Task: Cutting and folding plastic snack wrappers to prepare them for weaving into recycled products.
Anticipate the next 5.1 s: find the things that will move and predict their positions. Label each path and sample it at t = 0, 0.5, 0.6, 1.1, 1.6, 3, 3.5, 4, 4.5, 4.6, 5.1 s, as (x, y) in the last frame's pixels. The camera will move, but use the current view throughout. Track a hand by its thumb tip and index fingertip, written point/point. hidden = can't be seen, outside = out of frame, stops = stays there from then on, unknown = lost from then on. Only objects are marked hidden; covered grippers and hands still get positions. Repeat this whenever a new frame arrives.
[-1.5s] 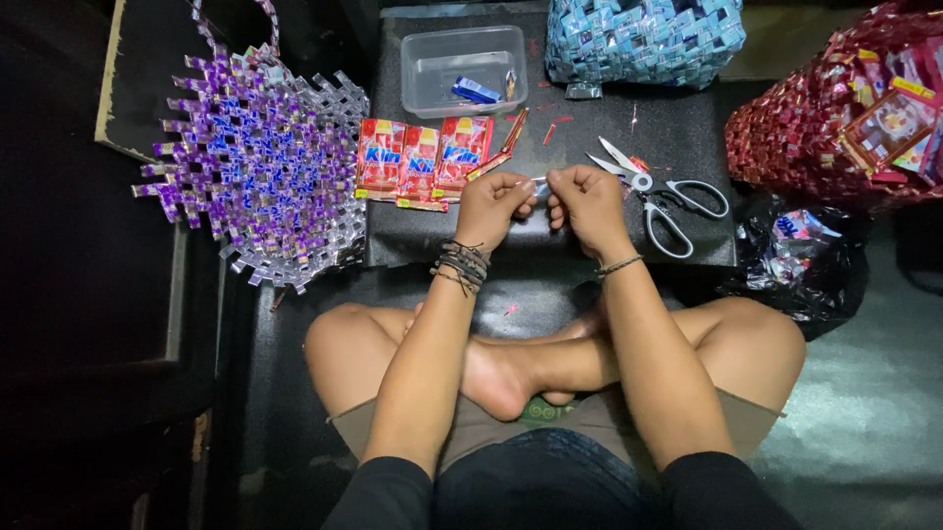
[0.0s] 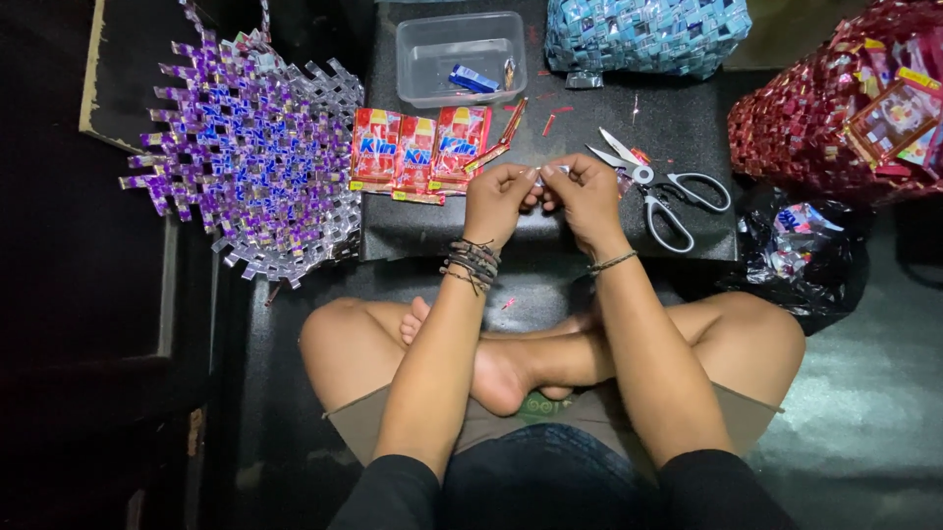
left hand: (532, 172)/(535, 174) (534, 181)/(533, 172) (533, 182)/(533, 172) (517, 181)/(525, 169) (527, 176)/(533, 170) (526, 183)/(527, 175) (525, 182)/(529, 176) (528, 181)/(531, 181) (516, 173)/(520, 175) (508, 170)/(519, 174) (529, 176)/(530, 174)

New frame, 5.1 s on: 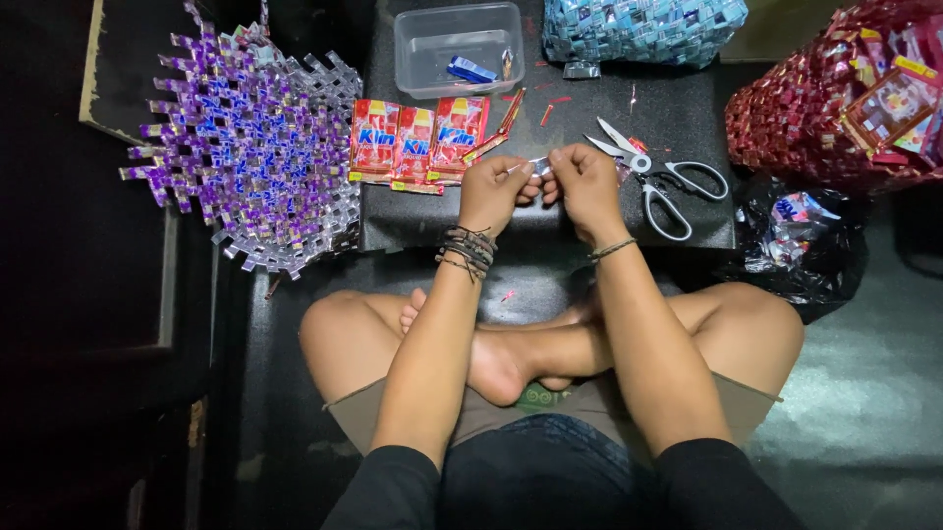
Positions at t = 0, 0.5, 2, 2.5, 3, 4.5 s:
right hand: (554, 152)/(546, 164) (541, 157)/(541, 164) (532, 166)/(537, 168) (535, 171)/(539, 170) stops

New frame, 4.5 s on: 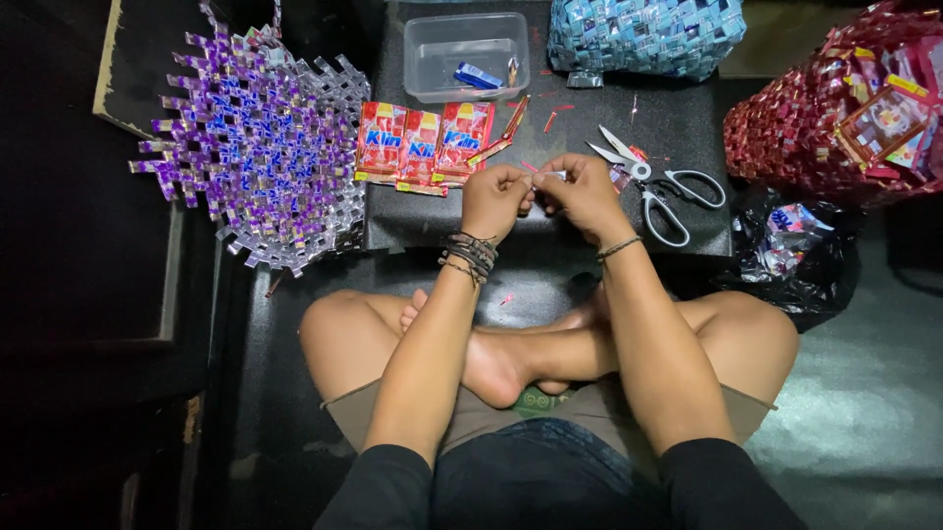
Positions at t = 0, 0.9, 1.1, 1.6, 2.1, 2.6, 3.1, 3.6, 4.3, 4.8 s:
small silver foil wrapper piece: (536, 178) (537, 179) (540, 178) (544, 172) (539, 176) (543, 175) (541, 182) (542, 183) (523, 186) (529, 219)
left hand: (527, 179)/(533, 177) (523, 177)/(529, 178) (524, 176)/(529, 179) (523, 175)/(528, 177) (525, 179)/(531, 180) (540, 169)/(539, 181) (533, 177)/(537, 186) (532, 182)/(535, 189) (506, 174)/(511, 189) (519, 220)/(516, 199)
right hand: (536, 180)/(539, 177) (546, 166)/(548, 179) (551, 159)/(550, 179) (570, 152)/(549, 163) (554, 158)/(545, 174) (556, 158)/(546, 175) (557, 161)/(548, 180) (560, 159)/(550, 174) (541, 184)/(536, 145) (553, 210)/(554, 195)

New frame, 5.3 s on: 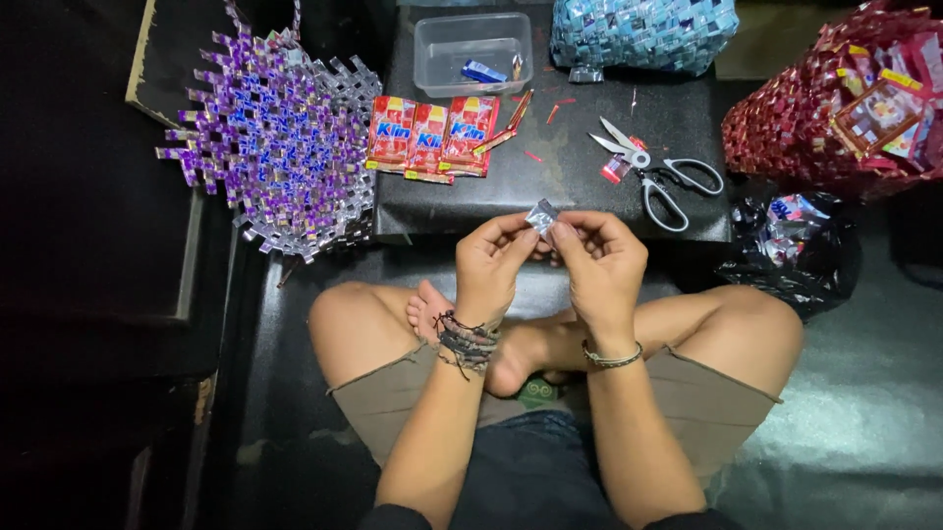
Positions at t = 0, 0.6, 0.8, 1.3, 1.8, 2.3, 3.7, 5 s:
small silver foil wrapper piece: (542, 219) (544, 236) (547, 237) (546, 245) (542, 253) (563, 260) (572, 294) (565, 270)
left hand: (535, 232)/(533, 215) (528, 230)/(532, 228) (529, 232)/(533, 229) (534, 243)/(537, 222) (529, 234)/(528, 244) (534, 244)/(538, 246) (556, 285)/(558, 281) (548, 259)/(542, 260)
right hand: (558, 225)/(564, 217) (563, 226)/(555, 250) (569, 226)/(559, 252) (560, 234)/(555, 259) (539, 275)/(547, 271) (562, 263)/(594, 245) (585, 294)/(593, 296) (576, 262)/(593, 275)

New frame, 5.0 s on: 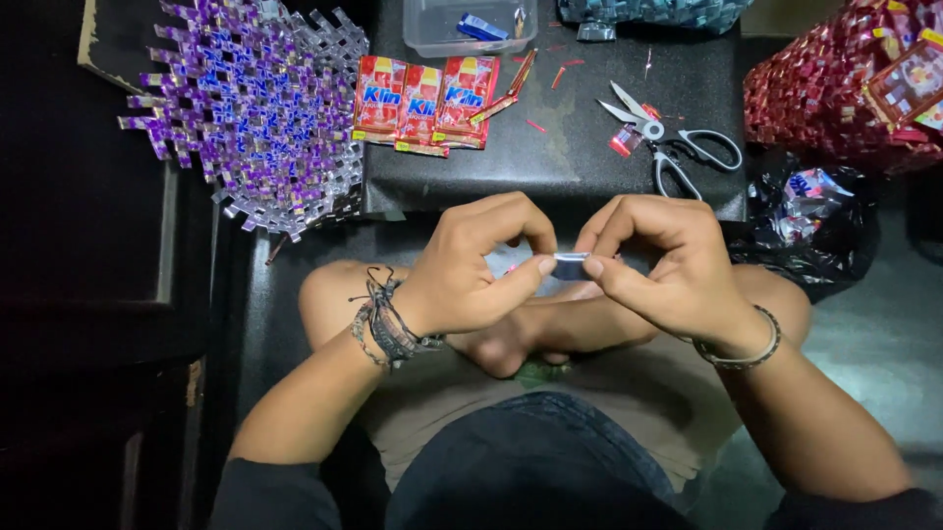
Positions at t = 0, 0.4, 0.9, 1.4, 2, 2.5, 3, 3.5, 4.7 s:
small silver foil wrapper piece: (569, 266) (559, 239) (562, 220) (557, 229) (551, 223) (524, 216) (530, 226) (531, 231) (551, 245)
left hand: (551, 255)/(544, 256) (569, 241)/(569, 226) (557, 218)/(557, 208) (540, 219)/(547, 224) (529, 214)/(540, 220) (494, 206)/(507, 211) (505, 210)/(515, 220) (538, 224)/(543, 242) (538, 243)/(541, 234)
right hand: (581, 257)/(599, 271) (585, 227)/(607, 212) (569, 210)/(563, 214) (585, 202)/(577, 228) (556, 210)/(554, 222) (617, 200)/(585, 197) (549, 219)/(547, 226) (548, 238)/(550, 224) (566, 242)/(560, 239)

